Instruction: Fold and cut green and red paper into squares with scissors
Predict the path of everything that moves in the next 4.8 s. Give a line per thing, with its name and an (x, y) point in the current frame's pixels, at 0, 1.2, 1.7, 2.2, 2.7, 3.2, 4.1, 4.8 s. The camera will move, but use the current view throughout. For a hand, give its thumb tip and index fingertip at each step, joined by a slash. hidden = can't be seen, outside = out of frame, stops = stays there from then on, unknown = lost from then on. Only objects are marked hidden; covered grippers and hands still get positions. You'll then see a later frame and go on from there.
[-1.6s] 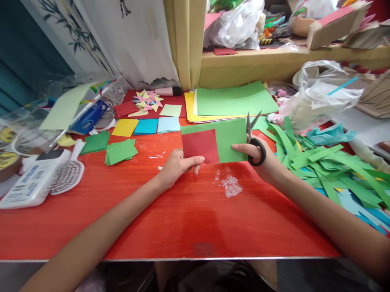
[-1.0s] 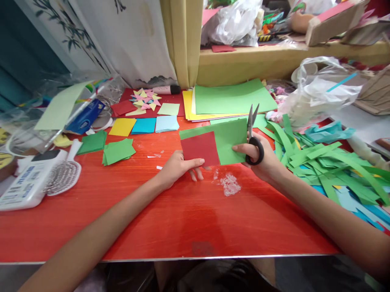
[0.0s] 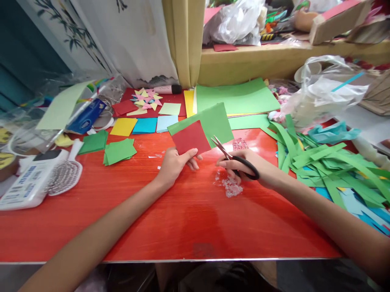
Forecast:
black-handled scissors: (235, 160) (232, 167) (231, 167) (231, 167) (230, 166) (230, 166) (229, 165) (237, 159)
red paper square with green backing: (191, 139) (201, 147) (202, 148) (202, 148) (202, 148) (203, 149) (202, 149) (193, 143)
folded green paper piece: (215, 124) (229, 133) (229, 133) (229, 134) (229, 134) (230, 134) (230, 134) (212, 131)
left hand: (199, 148)/(200, 158) (208, 158)/(208, 174) (210, 159)/(210, 173) (210, 159)/(210, 175) (210, 159)/(210, 175) (211, 159)/(209, 175) (211, 160)/(208, 176) (202, 154)/(200, 162)
right hand: (220, 164)/(224, 170) (212, 164)/(227, 177) (212, 163)/(226, 179) (211, 163)/(227, 179) (212, 162)/(228, 181) (211, 162)/(228, 181) (211, 162)/(230, 180) (220, 158)/(219, 172)

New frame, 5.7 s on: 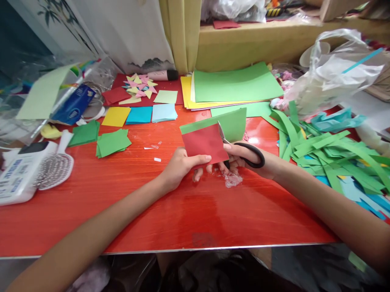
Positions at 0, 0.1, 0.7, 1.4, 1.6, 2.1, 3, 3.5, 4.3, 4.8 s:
red paper square with green backing: (205, 144) (205, 145) (204, 145) (205, 145) (205, 145) (205, 145) (207, 147) (209, 149) (209, 151) (211, 162)
folded green paper piece: (233, 124) (233, 124) (231, 124) (231, 125) (232, 125) (231, 125) (233, 127) (236, 129) (237, 131) (222, 134)
left hand: (213, 155)/(210, 166) (214, 157)/(211, 168) (214, 157)/(211, 169) (214, 156)/(211, 169) (215, 158)/(211, 171) (215, 157)/(210, 171) (215, 160)/(210, 173) (216, 162)/(210, 176) (217, 164)/(211, 176) (212, 177)/(203, 184)
right hand: (220, 146)/(225, 171) (218, 147)/(224, 169) (215, 150)/(223, 168) (213, 149)/(225, 168) (213, 149)/(226, 168) (212, 150)/(228, 166) (214, 149)/(224, 163) (215, 147)/(225, 163) (216, 147)/(225, 162) (219, 146)/(223, 149)

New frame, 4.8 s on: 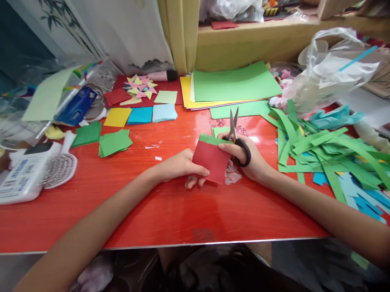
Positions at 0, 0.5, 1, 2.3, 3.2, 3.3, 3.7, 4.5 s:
red paper square with green backing: (211, 160) (205, 140) (204, 140) (203, 138) (204, 138) (203, 139) stops
narrow green paper strip: (210, 140) (224, 132) (222, 140) (221, 130) stops
left hand: (211, 174)/(203, 181) (199, 140)/(197, 144) (200, 141)/(198, 141) (201, 140)/(196, 147) (202, 140)/(196, 147) (206, 143)/(199, 150) (210, 150)/(205, 159) (210, 150)/(206, 161)
right hand: (218, 144)/(222, 147) (218, 148)/(226, 149) (221, 143)/(226, 134) (219, 144)/(221, 141) stops

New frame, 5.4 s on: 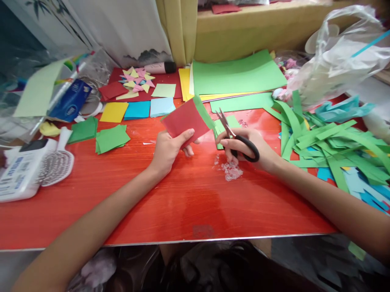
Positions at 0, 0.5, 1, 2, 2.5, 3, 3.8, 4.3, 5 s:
black-handled scissors: (236, 140) (230, 147) (229, 147) (228, 149) stops
red paper square with green backing: (186, 122) (185, 123) (186, 122) (187, 124) (189, 125) (188, 125) (191, 127) stops
narrow green paper strip: (204, 111) (205, 110) (205, 109) (207, 110) (209, 112) (208, 111) (212, 115) (213, 115) (214, 117)
left hand: (195, 129)/(196, 137) (197, 129)/(197, 136) (198, 130)/(198, 137) (199, 132)/(199, 141) (199, 132)/(199, 143) (198, 133)/(198, 145) (202, 135)/(199, 148) (203, 137)/(200, 149) (204, 138)/(200, 150)
right hand: (218, 141)/(218, 143) (213, 152)/(216, 157) (212, 152)/(224, 161) (210, 153)/(222, 161) (208, 152)/(223, 163) (209, 152)/(223, 161) (210, 154)/(221, 162) (208, 152)/(220, 161) (208, 151)/(221, 160)

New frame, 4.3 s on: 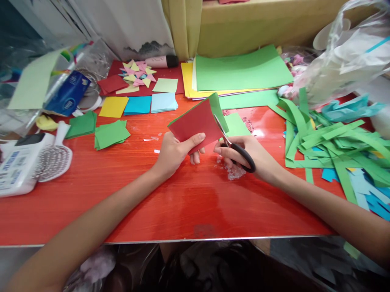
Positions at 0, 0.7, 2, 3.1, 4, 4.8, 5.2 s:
red paper square with green backing: (196, 124) (197, 125) (200, 129) (202, 131) (203, 132) stops
narrow green paper strip: (218, 111) (220, 113) (223, 119) (225, 121) stops
left hand: (207, 134)/(203, 146) (208, 135)/(204, 148) (213, 139)/(205, 151) (214, 141)/(207, 153) (216, 142)/(206, 156) (217, 143)/(209, 155) (217, 144)/(207, 159)

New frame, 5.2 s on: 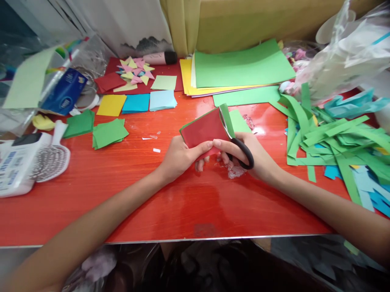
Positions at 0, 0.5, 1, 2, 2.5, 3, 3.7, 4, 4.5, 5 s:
black-handled scissors: (235, 144) (234, 143) (234, 143) (235, 142) (235, 142) (236, 142) (250, 132) (243, 134) (262, 130) (255, 134)
red paper square with green backing: (204, 131) (203, 130) (204, 129) (205, 132) (206, 132) (205, 131) (199, 129) (194, 127) (191, 123) (191, 123)
narrow green paper strip: (227, 120) (227, 119) (228, 120) (230, 121) (231, 122) (233, 120) (242, 103) (241, 116) stops
left hand: (217, 142)/(207, 158) (217, 141)/(206, 157) (216, 142)/(207, 158) (219, 144)/(206, 161) (220, 145)/(208, 160) (218, 142)/(208, 160) (210, 138)/(201, 151) (205, 133)/(199, 146) (200, 129)/(197, 140) (200, 127)/(197, 138)
right hand: (214, 140)/(228, 158) (215, 140)/(228, 158) (214, 141)/(229, 157) (213, 140)/(231, 155) (213, 140)/(231, 155) (216, 142)/(233, 158) (240, 115)/(235, 133) (238, 118)/(226, 133) (274, 99)/(229, 123) (271, 102)/(229, 126)

